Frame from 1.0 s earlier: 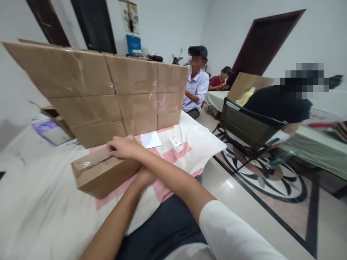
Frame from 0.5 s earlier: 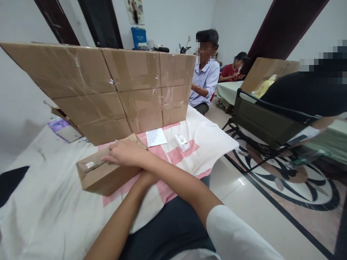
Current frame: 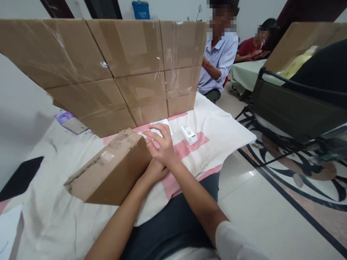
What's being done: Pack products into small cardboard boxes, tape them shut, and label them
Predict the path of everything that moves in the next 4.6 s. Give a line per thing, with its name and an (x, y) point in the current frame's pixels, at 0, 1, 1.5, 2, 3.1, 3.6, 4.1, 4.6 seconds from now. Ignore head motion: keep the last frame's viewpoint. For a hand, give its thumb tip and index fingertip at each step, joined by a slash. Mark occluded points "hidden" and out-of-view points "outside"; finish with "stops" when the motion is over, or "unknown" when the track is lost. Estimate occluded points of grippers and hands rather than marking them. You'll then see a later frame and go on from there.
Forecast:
small brown cardboard box: (110, 168) (118, 170) (121, 172) (121, 173) (123, 170) stops
left hand: (172, 161)/(174, 156) (87, 188)/(96, 182) (97, 173)/(117, 162) (105, 165)/(112, 153) (107, 164)/(112, 159) (106, 164)/(109, 159) (106, 164)/(111, 156) (107, 163)/(111, 155)
right hand: (146, 139)/(140, 136) (145, 151)/(148, 146) (146, 153)/(150, 148) (143, 151)/(143, 141) (142, 154)/(139, 139) stops

